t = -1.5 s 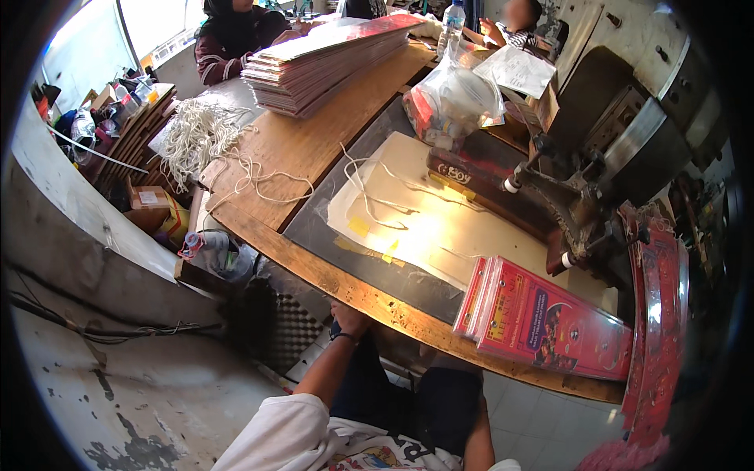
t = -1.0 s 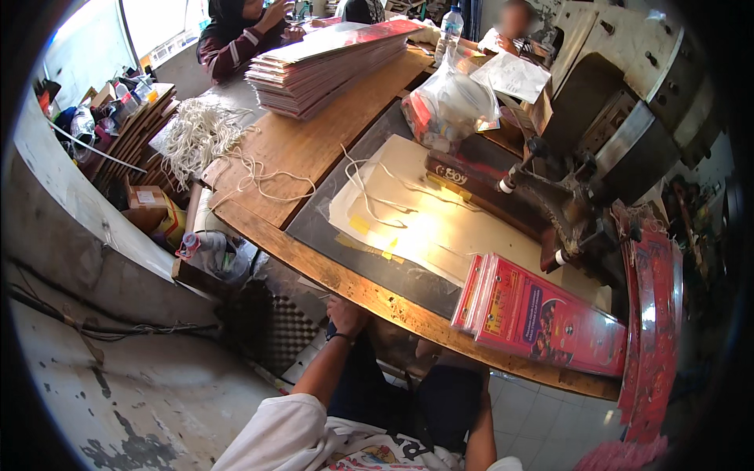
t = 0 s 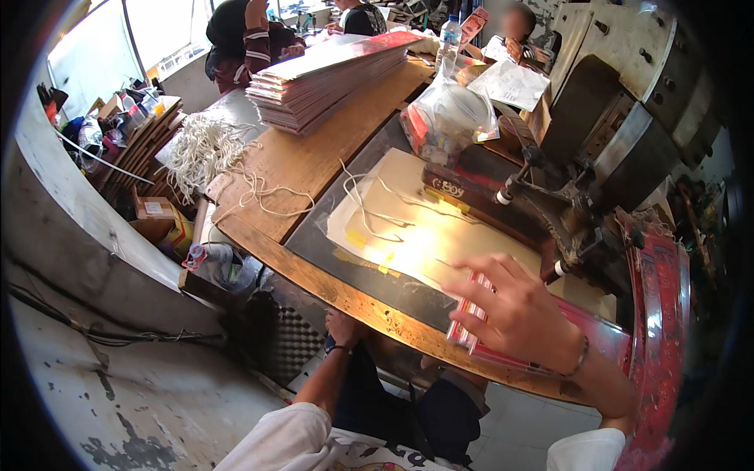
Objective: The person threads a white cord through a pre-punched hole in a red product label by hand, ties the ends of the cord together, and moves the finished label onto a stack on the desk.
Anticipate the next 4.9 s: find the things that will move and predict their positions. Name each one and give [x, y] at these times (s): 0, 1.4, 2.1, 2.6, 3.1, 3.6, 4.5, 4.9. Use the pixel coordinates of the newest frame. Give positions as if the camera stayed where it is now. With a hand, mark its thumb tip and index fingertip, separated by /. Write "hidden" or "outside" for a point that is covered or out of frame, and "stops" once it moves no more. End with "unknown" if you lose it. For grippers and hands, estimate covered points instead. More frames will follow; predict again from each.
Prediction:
red product label: [583, 332] [583, 332] [583, 332] [583, 332] [552, 319] [550, 314] [556, 314] [557, 313]
white cord: [424, 207] [452, 254] [450, 214] [462, 283] [459, 278] [439, 292] [430, 286] [429, 287]
left hand: [357, 314]/[339, 307] [454, 252]/[429, 268] [429, 152]/[409, 184] [461, 281]/[481, 271] [480, 279]/[497, 270] [481, 289]/[495, 276] [491, 284]/[501, 278] [493, 283]/[502, 271]
right hand: [456, 320]/[452, 292] [474, 261]/[466, 247] [487, 272]/[473, 264] [482, 274]/[475, 266] [459, 296]/[452, 285] [458, 302]/[445, 291] [452, 293]/[441, 283] [450, 300]/[436, 286]

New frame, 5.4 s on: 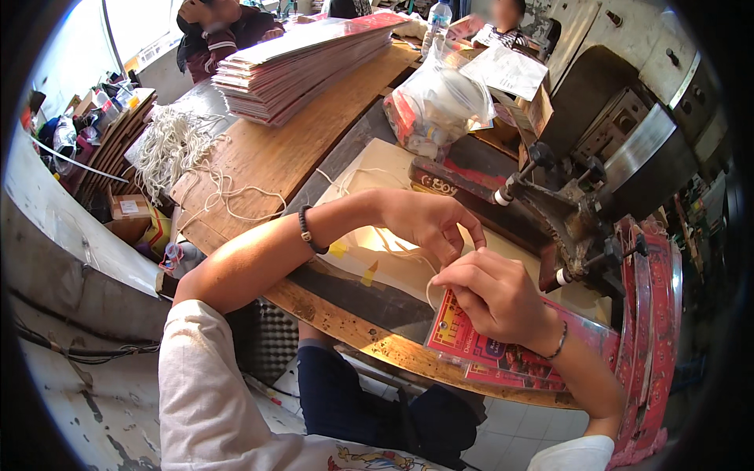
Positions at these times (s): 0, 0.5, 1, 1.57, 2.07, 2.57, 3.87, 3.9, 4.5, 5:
red product label: [509, 350] [514, 348] [488, 332] [494, 332] [484, 336] [475, 331] [482, 332] stops
white cord: [429, 292] [431, 287] [416, 282] [423, 295] [409, 286] [379, 309] [398, 234] [398, 234] [449, 221] [423, 196]
left hand: [458, 272]/[472, 258] [452, 277]/[437, 287] [432, 276]/[414, 285] [434, 280]/[414, 289] [419, 281]/[416, 288] [415, 281]/[405, 281] [386, 190]/[390, 180] [387, 191]/[388, 182] [438, 223]/[436, 221] [325, 164]/[329, 154]
right hand: [459, 288]/[443, 280] [459, 294]/[447, 283] [450, 282]/[429, 251] [473, 294]/[465, 274] [447, 269]/[442, 254] [444, 260]/[436, 250] [441, 248]/[437, 239] [441, 249]/[436, 240] [476, 214]/[460, 212] [496, 264]/[469, 256]

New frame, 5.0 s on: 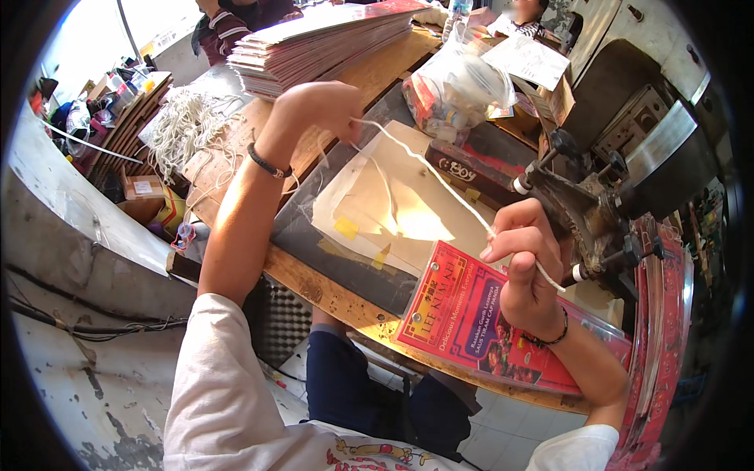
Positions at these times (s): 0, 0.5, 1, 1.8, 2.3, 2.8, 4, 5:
white cord: [442, 180] [488, 204] [464, 174] [432, 194] [398, 231] [391, 231] [435, 223] [425, 249]
left hand: [343, 144]/[347, 135] [469, 210]/[466, 204] [458, 130]/[445, 149] [399, 276]/[406, 278] [419, 273]/[420, 273] [419, 281]/[406, 278] [416, 247]/[406, 253] [395, 58]/[401, 76]
right hand: [516, 253]/[487, 244] [482, 225]/[475, 184] [466, 220]/[458, 200] [450, 258]/[444, 244] [448, 272]/[441, 261] [445, 270]/[434, 256] [437, 285]/[445, 271] [458, 279]/[447, 278]

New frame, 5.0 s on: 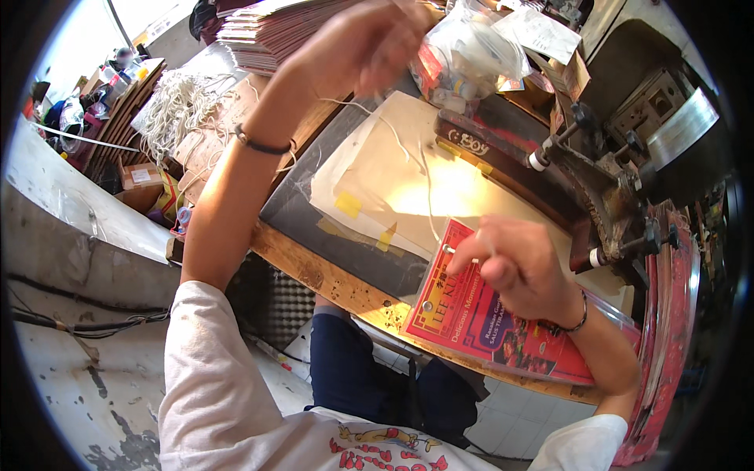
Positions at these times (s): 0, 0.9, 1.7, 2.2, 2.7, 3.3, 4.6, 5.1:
red product label: [507, 320] [499, 286] [493, 298] [499, 291] [499, 295] [517, 301] [519, 296] [517, 289]
white cord: [436, 230] [467, 228] [448, 227] [451, 228] [459, 219] [459, 226] [456, 221] [462, 213]
left hand: [399, 21]/[406, 40] [466, 232]/[433, 243] [405, 261]/[410, 265] [396, 272]/[409, 273] [398, 262]/[401, 259] [480, 207]/[476, 198] [497, 171]/[492, 180] [496, 176]/[494, 188]
right hand: [474, 264]/[460, 262] [453, 282]/[436, 257] [457, 275]/[442, 260] [451, 286]/[436, 264] [445, 295]/[417, 265] [474, 218]/[471, 191] [500, 192]/[499, 185] [514, 188]/[525, 185]

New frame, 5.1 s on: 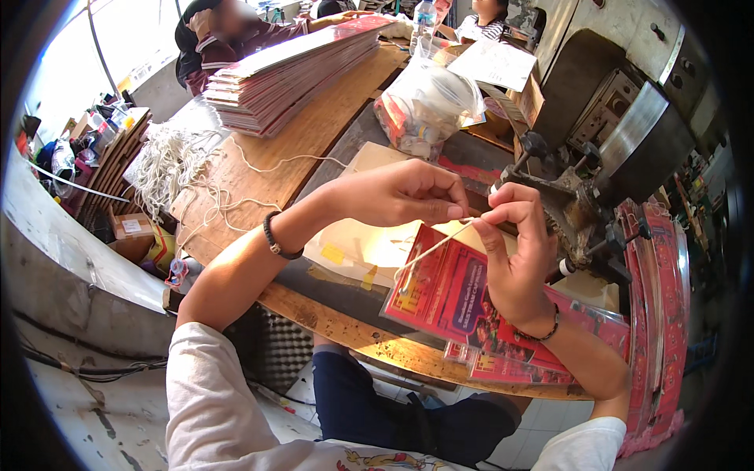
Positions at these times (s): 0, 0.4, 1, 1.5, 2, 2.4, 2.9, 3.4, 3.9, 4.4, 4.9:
red product label: [483, 306] [488, 300] [481, 317] [481, 311] [478, 309] [480, 308] [480, 307] [483, 322] [497, 300] [494, 304] [477, 319]
white cord: [434, 248] [430, 237] [392, 269] [392, 266] [392, 266] [391, 265] [388, 264] [386, 285] [405, 315] [462, 269] [408, 323]
left hand: [460, 212]/[460, 222] [432, 125]/[443, 139] [412, 114]/[421, 134] [397, 100]/[405, 150] [399, 99]/[407, 152] [401, 104]/[410, 154] unknown
right hand: [476, 221]/[486, 216] [474, 214]/[481, 209] [428, 286]/[438, 270] [427, 286]/[438, 272] [428, 287]/[437, 271] [430, 284]/[439, 268] [428, 286]/[436, 270] [428, 307]/[425, 295] [450, 339]/[437, 334] [573, 234]/[584, 223] [449, 262]/[450, 254]

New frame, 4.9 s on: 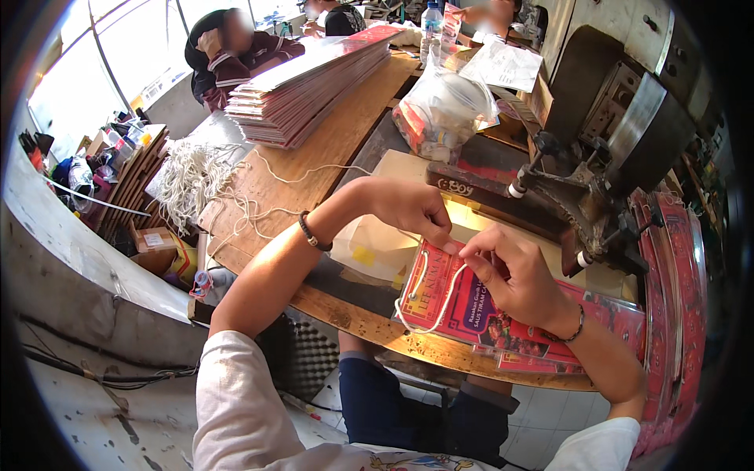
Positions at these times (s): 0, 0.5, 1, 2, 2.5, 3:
white cord: [436, 318] [447, 291] [443, 293] [441, 283] [436, 276] [435, 275]
left hand: [454, 251]/[412, 238] [474, 219]/[468, 219] [486, 239]/[465, 229] [488, 221]/[478, 224] [475, 221]/[476, 216] [474, 224]/[480, 216]
right hand: [472, 258]/[472, 250] [481, 234]/[485, 205] [485, 238]/[485, 225] [490, 230]/[494, 221] stops

